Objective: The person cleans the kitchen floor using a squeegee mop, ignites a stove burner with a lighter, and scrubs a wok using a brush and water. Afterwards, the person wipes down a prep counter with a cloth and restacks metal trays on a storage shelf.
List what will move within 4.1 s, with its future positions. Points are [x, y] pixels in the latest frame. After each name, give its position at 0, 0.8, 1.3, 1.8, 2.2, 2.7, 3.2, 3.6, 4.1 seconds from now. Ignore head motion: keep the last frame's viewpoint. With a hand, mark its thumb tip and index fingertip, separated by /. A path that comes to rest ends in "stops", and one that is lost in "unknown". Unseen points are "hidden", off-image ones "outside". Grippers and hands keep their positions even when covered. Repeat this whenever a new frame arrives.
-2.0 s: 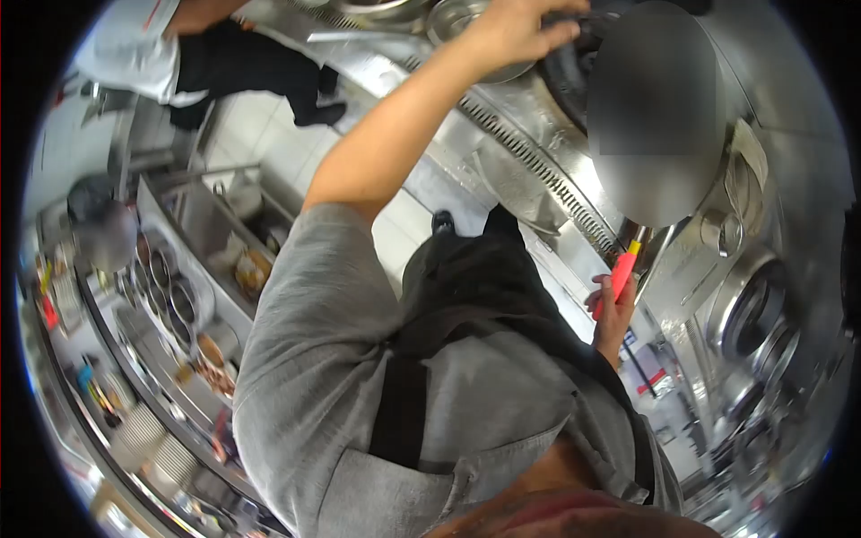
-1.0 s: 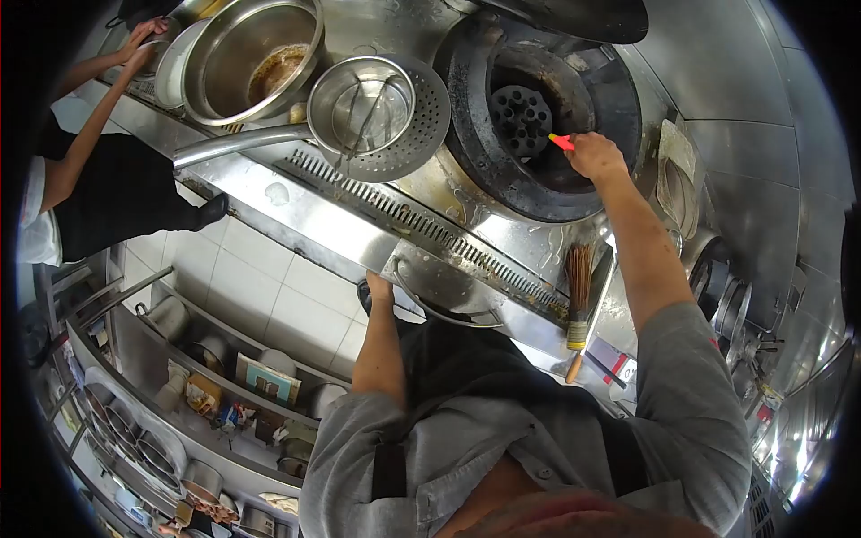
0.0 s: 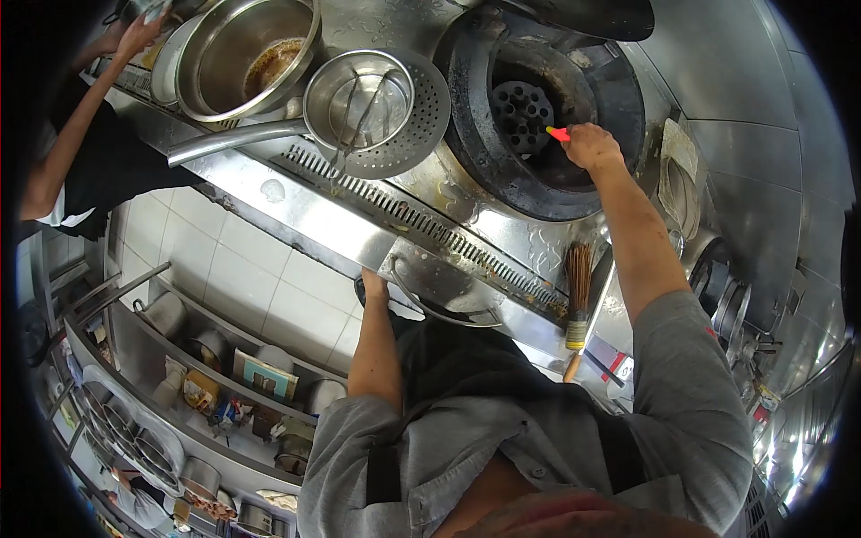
red and yellow stick lighter: [558, 133] [561, 137] [563, 140] [569, 238] [261, 492] outside outside hidden hidden
black wok: [585, 15] [585, 15] [585, 15] [585, 15] [585, 15] [585, 15] [585, 15] [585, 15] outside
left hand: [377, 252]/[381, 244] [376, 252]/[381, 247] [376, 257]/[372, 250] [354, 316]/[348, 300] [271, 496]/[254, 474] outside outside [237, 477]/[215, 462] [530, 21]/outside

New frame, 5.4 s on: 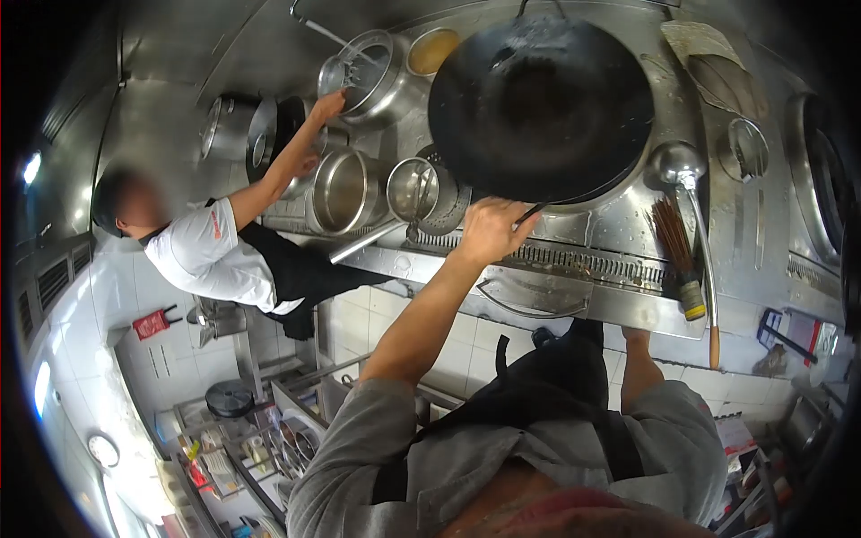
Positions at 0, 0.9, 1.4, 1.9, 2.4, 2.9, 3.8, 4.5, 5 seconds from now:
long steel ladle with wooden handle: [702, 235] [702, 235] [700, 234] [701, 231] [732, 215] [401, 63] [359, 85] [401, 75] [478, 78]
perforated steel skimmer with mesh strainer: [422, 192] [437, 189] [434, 187] [417, 182] [386, 178] stops
left hand: [535, 217]/[518, 220] [359, 249]/[343, 239] [391, 281]/[382, 271] [386, 274]/[378, 269] [376, 263]/[367, 255] [385, 336]/[368, 330] [475, 422]/[471, 419] [464, 416]/[460, 408] [470, 420]/[473, 419]
right hand: [624, 310]/[631, 302] [624, 367]/[632, 367] [706, 349]/[715, 344] [714, 348]/[721, 329] [694, 359]/[699, 354] [463, 139]/[449, 98] [361, 98]/[364, 100] [413, 109]/[417, 109] [534, 157]/[536, 142]

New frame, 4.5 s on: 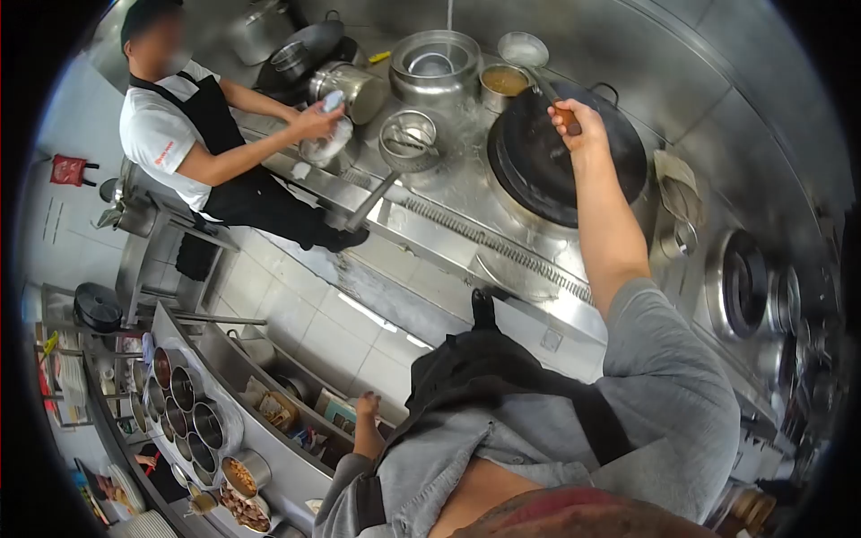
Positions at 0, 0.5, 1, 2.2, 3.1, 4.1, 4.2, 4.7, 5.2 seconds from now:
long steel ladle with wooden handle: [542, 81] [586, 115] [448, 58] [608, 125] [661, 283] [667, 150] stops
bamboo wok brush: [618, 290] [618, 290] [618, 290] [618, 290] [618, 290] [586, 179] [579, 177] [552, 138] [613, 155]
left hand: [381, 399]/[375, 392] [387, 405]/[387, 406] [387, 377]/[379, 375] [398, 435]/[396, 429] [428, 312]/[424, 301] [549, 195]/[538, 196] stops
right hand: [559, 104]/[558, 105] [606, 168]/[605, 163] [483, 74]/[486, 73] [624, 160]/[622, 159] [638, 361]/[646, 339] [618, 203]/[619, 185] [606, 175]/[604, 163] [577, 146]/[578, 136] [624, 155]/[627, 148]

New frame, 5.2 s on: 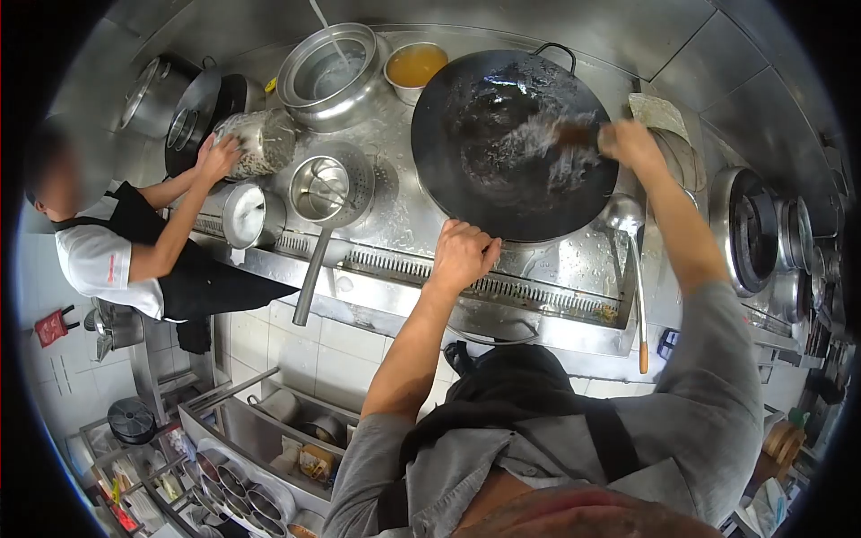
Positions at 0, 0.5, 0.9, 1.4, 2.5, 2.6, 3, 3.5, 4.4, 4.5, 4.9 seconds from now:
black wok: [514, 145] [509, 144] [509, 144] [511, 144] [511, 144] [511, 145] [513, 145] [518, 159] [560, 179] [577, 168] [577, 165]
bamboo wok brush: [579, 136] [547, 177] [464, 153] [507, 188] [560, 204] [596, 150] [499, 193] [604, 207] [604, 287] [598, 285] [579, 273]
left hand: [498, 242]/[485, 248] [498, 242]/[484, 251] [496, 242]/[484, 248] [493, 241]/[480, 247] [495, 243]/[482, 248] [495, 242]/[482, 247] [497, 242]/[479, 250] [514, 268]/[493, 271] [578, 313]/[554, 301] [605, 299]/[587, 286] [590, 268]/[573, 264]
right hand: [594, 146]/[596, 132] [573, 178]/[568, 165] [493, 167]/[498, 145] [536, 192]/[531, 170] [598, 213]/[591, 192] [616, 167]/[613, 151] [540, 209]/[534, 182] [648, 235]/[648, 209] [613, 339]/[626, 318] [607, 337]/[620, 314] [608, 316]/[611, 291]

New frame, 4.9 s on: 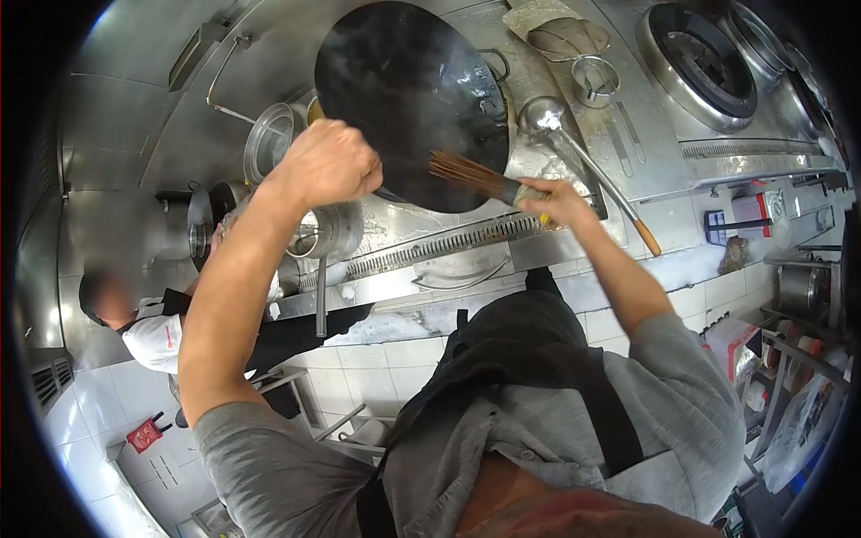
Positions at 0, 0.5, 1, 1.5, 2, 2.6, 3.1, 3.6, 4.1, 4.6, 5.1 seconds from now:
black wok: [412, 105] [417, 154] [414, 114] [412, 121] stops
bamboo wok brush: [490, 183] outside [377, 103] [379, 45] [422, 4] [484, 9] [572, 199] [395, 262] [585, 201] hidden hidden
left hand: [369, 166]/[353, 172] [388, 221]/[380, 238] [428, 182]/[425, 196] [429, 181]/[425, 197] [431, 180]/[427, 196] [428, 193]/[423, 196] [435, 394]/[434, 395] [465, 408]/[465, 407] [472, 403]/[471, 405] [439, 415]/[440, 413] [538, 437]/[537, 436]
right hand: [526, 203]/[528, 181] outside [396, 116]/[398, 97] [402, 64]/[402, 45] [447, 30]/[439, 10] [494, 30]/[498, 9] [598, 228]/[588, 198] [425, 259]/[407, 248] [605, 220]/[602, 196] [505, 275]/[494, 267] [393, 356]/[385, 358]

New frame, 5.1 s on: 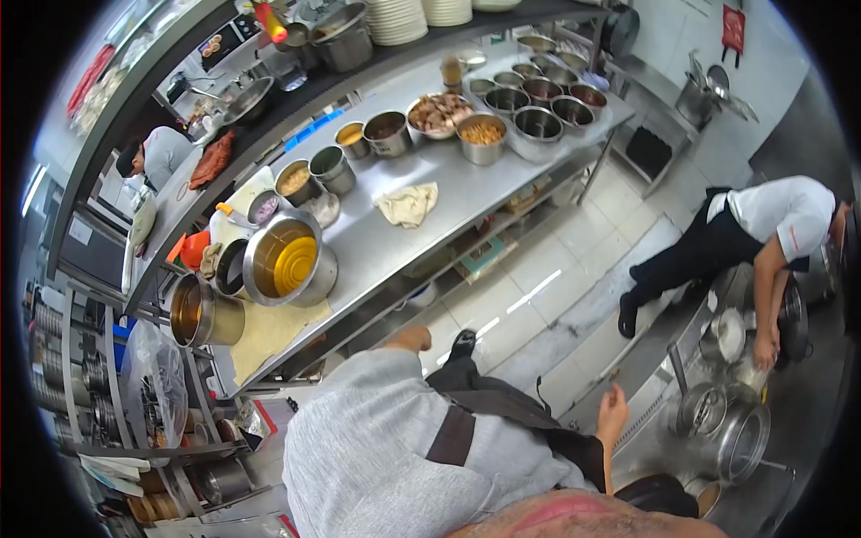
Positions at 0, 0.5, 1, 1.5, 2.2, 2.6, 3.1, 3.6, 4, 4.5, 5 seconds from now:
left hand: [425, 346]/[424, 341] [435, 224]/[429, 206] [421, 226]/[420, 211] [197, 130]/[192, 120] [229, 143]/[225, 137] [229, 143]/[225, 138] [229, 143]/[225, 138] [228, 144]/[224, 143] [220, 145]/[216, 150] [290, 205]/[284, 200] [443, 310]/[443, 315]
right hand: [606, 396]/[611, 387] [536, 383]/[538, 379] [527, 341]/[527, 338] [527, 310]/[528, 309] [520, 327]/[521, 323] [499, 313]/[500, 308] [511, 326]/[513, 322] [516, 320]/[516, 318] [534, 288]/[534, 289] [550, 241]/[549, 241] [518, 236]/[516, 236]

